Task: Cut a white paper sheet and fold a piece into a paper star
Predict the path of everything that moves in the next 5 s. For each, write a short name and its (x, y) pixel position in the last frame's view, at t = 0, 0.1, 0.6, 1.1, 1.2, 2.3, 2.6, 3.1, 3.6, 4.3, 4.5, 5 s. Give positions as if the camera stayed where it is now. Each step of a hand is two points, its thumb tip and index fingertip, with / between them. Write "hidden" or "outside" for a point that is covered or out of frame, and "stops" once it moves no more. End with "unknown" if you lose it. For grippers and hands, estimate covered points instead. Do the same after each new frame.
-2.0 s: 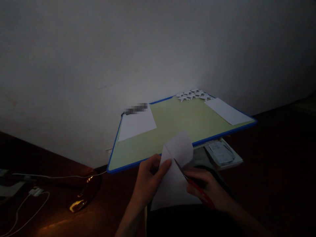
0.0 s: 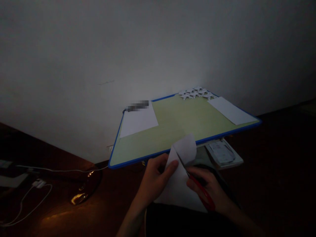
red-handled scissors: (196, 183) (195, 183) (194, 183) (194, 183) (193, 183) (193, 185) (193, 185) (196, 190) (200, 185) (207, 183) (203, 183) (201, 185)
white paper sheet with diagonal crease: (177, 181) (177, 181) (177, 183) (177, 182) (177, 182) (176, 182) (176, 182) (174, 182) (173, 176) (173, 175) (173, 176) (178, 181)
left hand: (178, 162)/(177, 169) (178, 162)/(177, 169) (178, 162)/(176, 171) (177, 158)/(174, 167) (177, 158)/(174, 167) (176, 158)/(172, 169) (176, 159)/(172, 168) (173, 158)/(168, 169) (170, 158)/(166, 169) (170, 158)/(167, 168) (170, 157)/(168, 169) (177, 161)/(173, 173)
right hand: (183, 181)/(180, 175) (184, 181)/(181, 174) (183, 180)/(181, 180) (182, 181)/(181, 184) (182, 182)/(180, 182) (181, 183)/(179, 181) (181, 184)/(178, 180) (186, 195)/(178, 177) (198, 215)/(183, 172) (199, 193)/(184, 165) (195, 188)/(185, 174) (190, 189)/(181, 179)

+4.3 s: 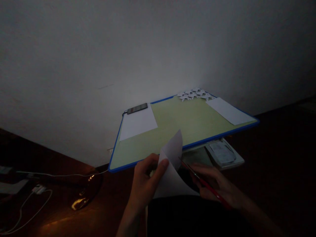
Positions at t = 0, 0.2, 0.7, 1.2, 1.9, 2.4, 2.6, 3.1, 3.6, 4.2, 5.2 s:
red-handled scissors: (205, 184) (201, 185) (199, 186) (194, 184) (193, 183) (194, 184) (193, 184) (193, 183) (191, 179) (187, 165) (162, 113)
white paper sheet with diagonal crease: (170, 178) (171, 178) (176, 183) (177, 185) (178, 186) (178, 186) (178, 186) (178, 187) (176, 184) (174, 173) (153, 139)
left hand: (167, 160)/(165, 171) (168, 159)/(166, 171) (174, 163)/(172, 175) (176, 164)/(176, 178) (177, 164)/(178, 176) (177, 163)/(178, 171) (177, 163)/(178, 170) (177, 163)/(177, 172) (176, 157)/(174, 167) (172, 145)/(169, 154) (156, 103)/(154, 108)
right hand: (197, 195)/(182, 167) (193, 190)/(183, 176) (188, 191)/(179, 182) (183, 185)/(177, 177) (182, 184)/(178, 173) (183, 183)/(180, 174) (183, 183)/(180, 174) (181, 182)/(179, 179) (178, 177)/(177, 179) (172, 162)/(172, 166) (153, 110)/(157, 117)

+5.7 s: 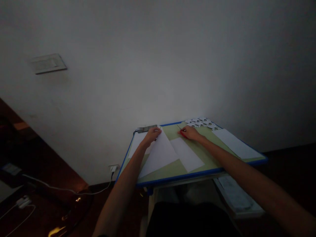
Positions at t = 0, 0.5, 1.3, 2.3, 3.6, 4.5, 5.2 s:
red-handled scissors: (182, 132) (172, 128) stops
white paper strip: (187, 154) (187, 154) (187, 154) (193, 150) (245, 134) (240, 140) (240, 142)
right hand: (178, 133)/(179, 130) (173, 130)/(173, 127) (169, 128)/(168, 126) (186, 137)/(183, 133) (219, 124)/(218, 123) (218, 126)/(219, 124) unknown

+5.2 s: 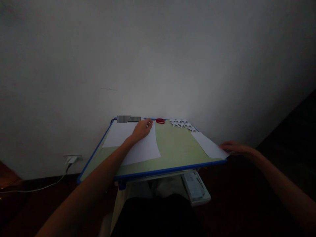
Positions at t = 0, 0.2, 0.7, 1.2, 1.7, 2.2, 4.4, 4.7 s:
white paper sheet with diagonal crease: (144, 147) (144, 146) (144, 147) (144, 147) (144, 147) (145, 147) (156, 122) (154, 121)
white paper strip: (211, 146) (211, 146) (208, 146) (207, 145) (204, 143) (204, 142) (209, 146) (209, 146)
left hand: (151, 124)/(153, 124) (151, 124)/(153, 124) (151, 124)/(153, 124) (151, 124)/(154, 124) (152, 124)/(154, 124) (151, 124)/(153, 123) (155, 139)/(149, 110) (152, 130)/(142, 107)

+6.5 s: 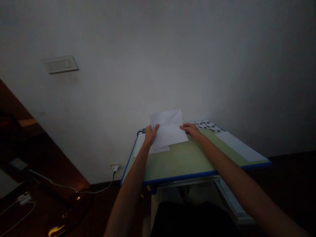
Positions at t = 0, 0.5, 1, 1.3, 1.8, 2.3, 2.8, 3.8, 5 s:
white paper sheet with diagonal crease: (168, 128) (171, 129) (171, 130) (173, 133) (174, 130) (173, 134) (173, 133) (166, 127) (194, 163)
left hand: (159, 125)/(158, 124) (161, 125)/(159, 123) (162, 125)/(161, 124) (163, 127)/(162, 126) (164, 130)/(164, 129) (161, 129)/(161, 129) (161, 128)/(161, 128) (158, 123)/(152, 119) (191, 158)/(185, 151)
right hand: (180, 125)/(179, 124) (183, 121)/(182, 121) (179, 124)/(178, 123) (180, 124)/(178, 124) (180, 123)/(179, 123) (179, 125)/(177, 123) (178, 126)/(177, 123) (175, 131)/(174, 120) (202, 148)/(201, 154)

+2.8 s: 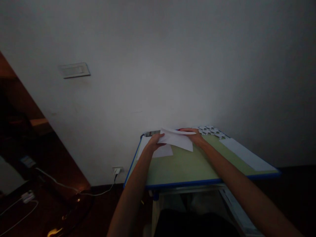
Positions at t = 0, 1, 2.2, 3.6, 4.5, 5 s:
white paper sheet with diagonal crease: (177, 138) (170, 131) (199, 168) (202, 175) (203, 178) (203, 180)
left hand: (165, 132)/(165, 132) (163, 127)/(156, 123) (195, 163)/(190, 156) (194, 159)/(187, 157) stops
right hand: (182, 130)/(181, 128) (179, 136)/(178, 124) (207, 153)/(206, 159) (210, 152)/(207, 154) stops

